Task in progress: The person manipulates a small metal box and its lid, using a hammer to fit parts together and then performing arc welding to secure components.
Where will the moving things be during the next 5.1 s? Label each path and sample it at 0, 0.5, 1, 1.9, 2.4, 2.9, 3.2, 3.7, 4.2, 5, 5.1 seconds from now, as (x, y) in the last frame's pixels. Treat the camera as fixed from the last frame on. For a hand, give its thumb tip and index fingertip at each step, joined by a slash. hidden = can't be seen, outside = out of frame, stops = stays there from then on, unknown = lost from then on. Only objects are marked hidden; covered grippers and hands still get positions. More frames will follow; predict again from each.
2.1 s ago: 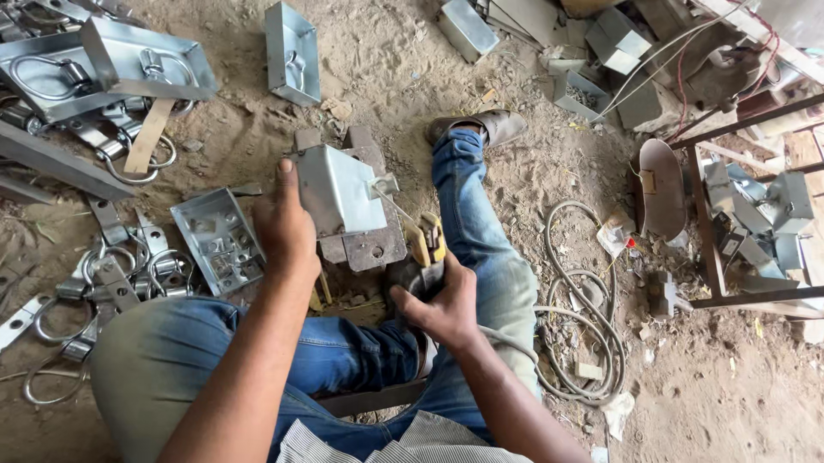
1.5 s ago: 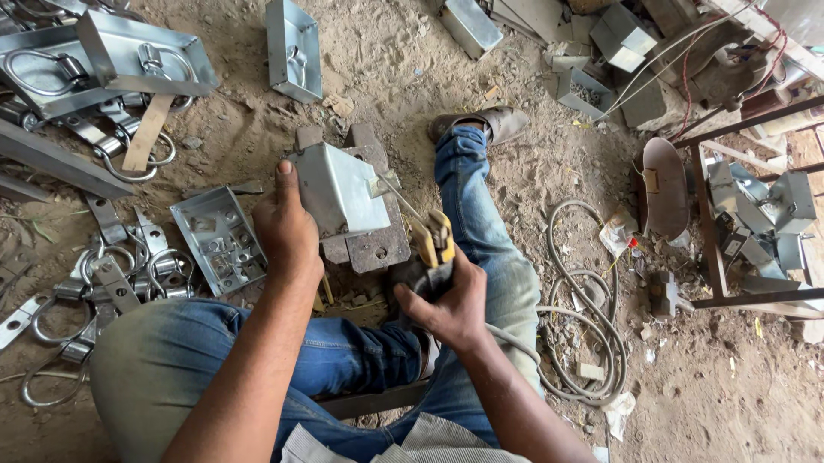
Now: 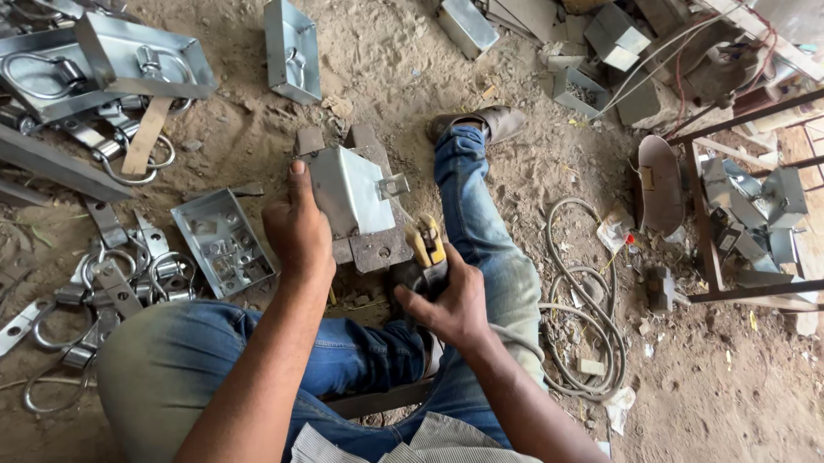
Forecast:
galvanized metal box with protruding tab: (345, 192) (350, 190) (352, 190) (352, 193) (358, 195) (362, 199) (364, 202) (367, 205) (367, 204) (377, 211) (377, 209)
yellow and black welding electrode holder: (430, 253) (434, 249) (436, 257) (444, 254) (450, 250) (453, 256) (460, 255) (461, 254) (469, 260) (456, 269) (460, 269)
left hand: (296, 166)/(323, 204) (297, 163)/(324, 204) (296, 164)/(326, 195) (295, 168)/(323, 198) (308, 166)/(331, 194) (323, 168)/(337, 221) (324, 170)/(336, 220) (332, 172)/(341, 222) (331, 171)/(342, 221) (353, 174)/(350, 226) (350, 175)/(350, 224)
right hand: (404, 290)/(423, 240) (409, 287)/(427, 242) (407, 289)/(426, 234) (409, 286)/(429, 246) (415, 287)/(434, 242) (421, 292)/(436, 247) (429, 291)/(441, 256) (430, 293)/(441, 255) (432, 298)/(446, 265) (429, 300)/(447, 255) (430, 300)/(449, 257)

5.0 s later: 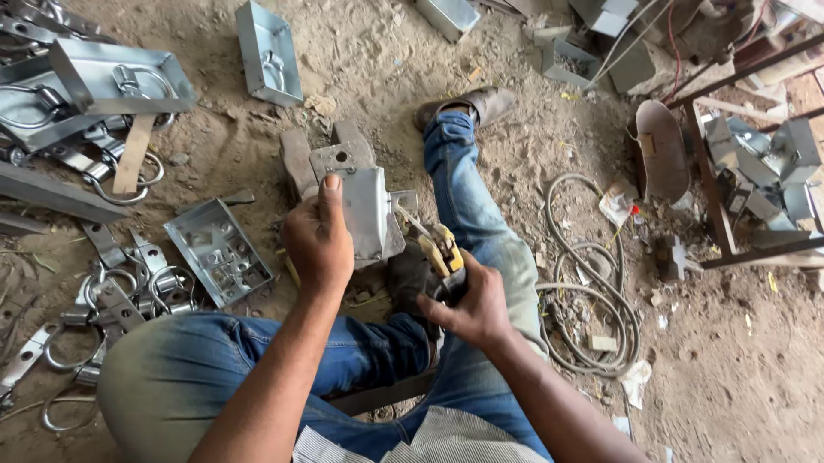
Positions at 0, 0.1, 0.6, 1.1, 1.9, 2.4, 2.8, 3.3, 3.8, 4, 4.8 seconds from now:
galvanized metal box with protruding tab: (360, 212) (360, 210) (358, 210) (355, 209) (338, 203) (306, 191) (318, 188) (335, 199) stops
yellow and black welding electrode holder: (447, 262) (451, 262) (448, 259) (461, 256) (463, 256) (417, 263) (440, 255) (421, 259) (439, 252) (438, 251) (430, 253)
left hand: (332, 177)/(336, 229) (329, 178)/(336, 228) (324, 176)/(333, 227) (320, 177)/(334, 231) (288, 176)/(306, 226) (230, 172)/(264, 187) (253, 171)/(284, 203) (287, 171)/(310, 220) stops
right hand: (422, 295)/(438, 249) (423, 295)/(439, 250) (426, 296)/(436, 263) (427, 292)/(441, 258) (486, 257)/(450, 262) (393, 289)/(409, 277) (401, 284)/(416, 253) (393, 290)/(409, 249) (405, 289)/(418, 257) (403, 289)/(414, 244) (403, 293)/(416, 260)

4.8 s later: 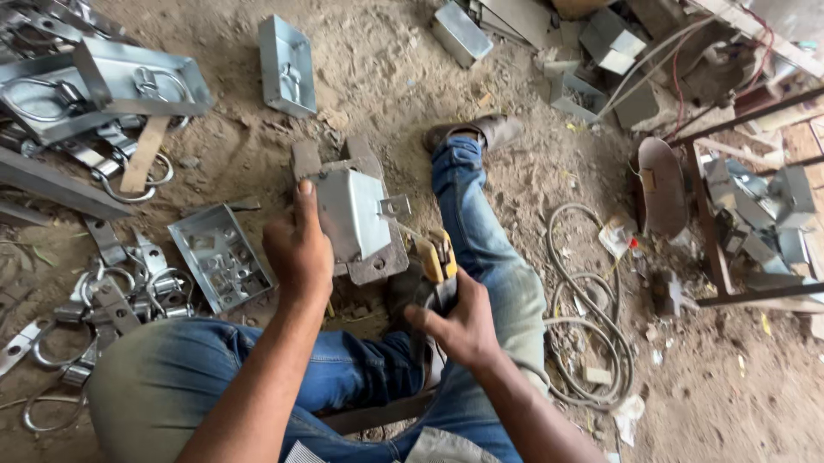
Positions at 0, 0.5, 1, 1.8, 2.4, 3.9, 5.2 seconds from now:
galvanized metal box with protruding tab: (350, 215) (352, 216) (352, 213) (416, 196) (409, 210) (506, 441) (343, 272)
yellow and black welding electrode holder: (440, 270) (453, 257) (443, 262) (497, 266) (560, 331) (576, 338) (498, 301)
left hand: (305, 183)/(322, 232) (307, 188)/(322, 234) (308, 183)/(325, 230) (393, 160)/(392, 198) (385, 174)/(386, 213) (455, 456)/outside (253, 245)/(295, 257)
right hand: (412, 308)/(426, 276) (419, 300)/(432, 277) (412, 303)/(427, 277) (462, 290)/(473, 285) (519, 337)/(536, 334) (551, 330)/(564, 328) (458, 316)/(484, 285)

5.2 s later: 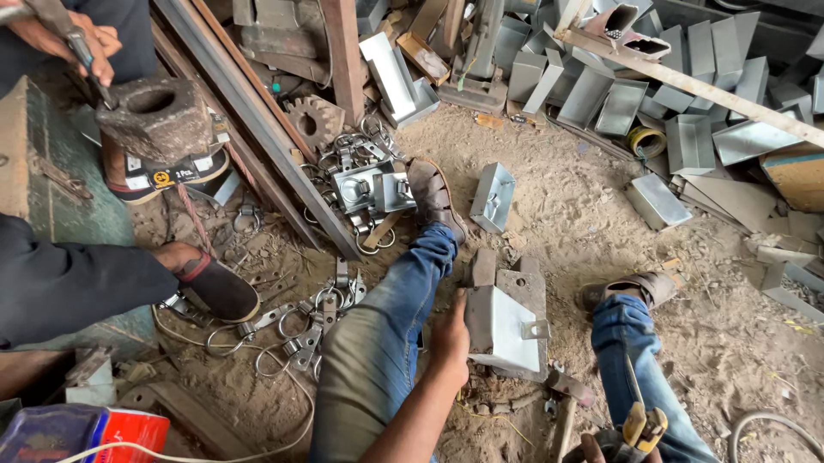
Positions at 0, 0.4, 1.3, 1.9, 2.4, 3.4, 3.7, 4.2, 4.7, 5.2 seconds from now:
galvanized metal box with protruding tab: (503, 332) (503, 332) (503, 331) (504, 330) (488, 317) (514, 306) stops
yellow and black welding electrode holder: (637, 437) (628, 431) (622, 429) (622, 426) (621, 412) (593, 377) (579, 376) stops
left hand: (458, 289)/(475, 310) (458, 293)/(475, 310) (459, 295)/(478, 308) (457, 294)/(474, 305) (447, 278)/(461, 286) (493, 276)/(500, 308) (493, 278)/(498, 310) (495, 278)/(503, 305) (497, 277)/(497, 311) (497, 276)/(493, 314)
right hand: (589, 431)/(625, 415) (581, 433)/(619, 418) (579, 432)/(614, 415) (578, 429)/(613, 416) (577, 424)/(598, 410) (554, 397)/(577, 373) (543, 396)/(567, 373) (548, 394)/(568, 377) (542, 398)/(565, 389) (543, 396)/(565, 383)

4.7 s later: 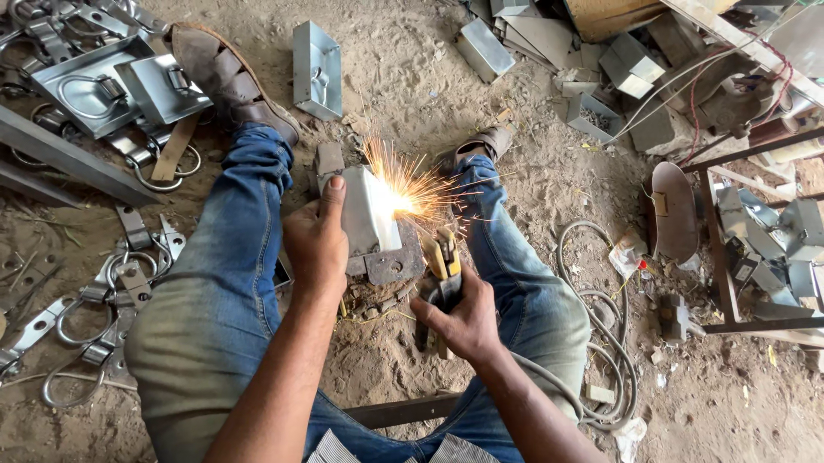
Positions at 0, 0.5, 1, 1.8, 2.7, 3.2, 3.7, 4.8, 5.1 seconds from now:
yellow and black welding electrode holder: (444, 270) (447, 266) (448, 270) (450, 268) (468, 275) (453, 278) (450, 279) (470, 283) (458, 287)
right hand: (415, 301)/(434, 280) (416, 300)/(434, 276) (415, 301)/(435, 283) (421, 302)/(438, 271) (438, 309)/(454, 289) (421, 310)/(437, 288) (420, 310)/(436, 283) (435, 312)/(452, 295) (425, 318)/(440, 296)

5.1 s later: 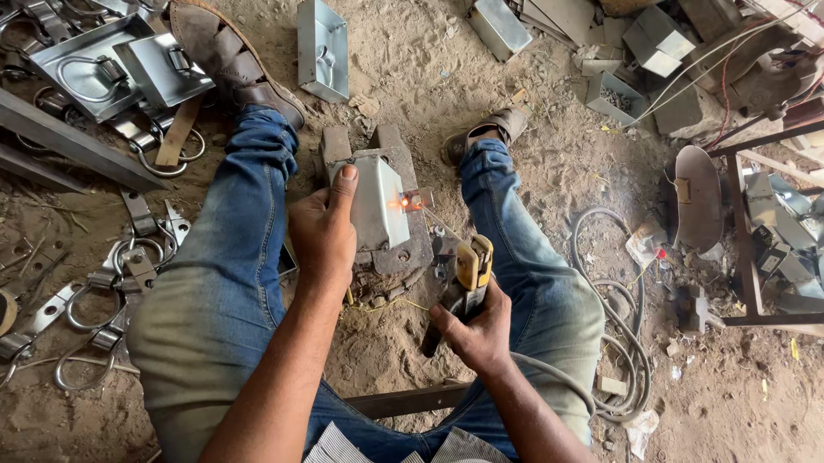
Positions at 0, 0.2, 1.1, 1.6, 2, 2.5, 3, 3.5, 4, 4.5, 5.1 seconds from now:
galvanized metal box with protruding tab: (377, 203) (377, 203) (378, 205) (379, 207) (379, 211) (370, 224) stops
yellow and black welding electrode holder: (470, 278) (468, 277) (458, 274) (501, 273) (500, 275) (508, 274) (513, 277) (453, 269) (436, 270) (440, 273) (432, 270)
left hand: (346, 169)/(363, 202) (347, 171)/(365, 200) (353, 176)/(351, 223) (351, 176)/(365, 205) (342, 182)/(360, 214) (287, 198)/(323, 206) (306, 211)/(326, 211) (317, 225)/(331, 222) (325, 228)/(341, 228) stops
right hand: (436, 308)/(452, 286) (433, 309)/(449, 283) (428, 304)/(444, 280) (468, 300)/(477, 288) (472, 294)/(480, 287) (478, 291)/(485, 286) (485, 299)/(489, 291) (423, 300)/(435, 290) (407, 302)/(418, 294) stops

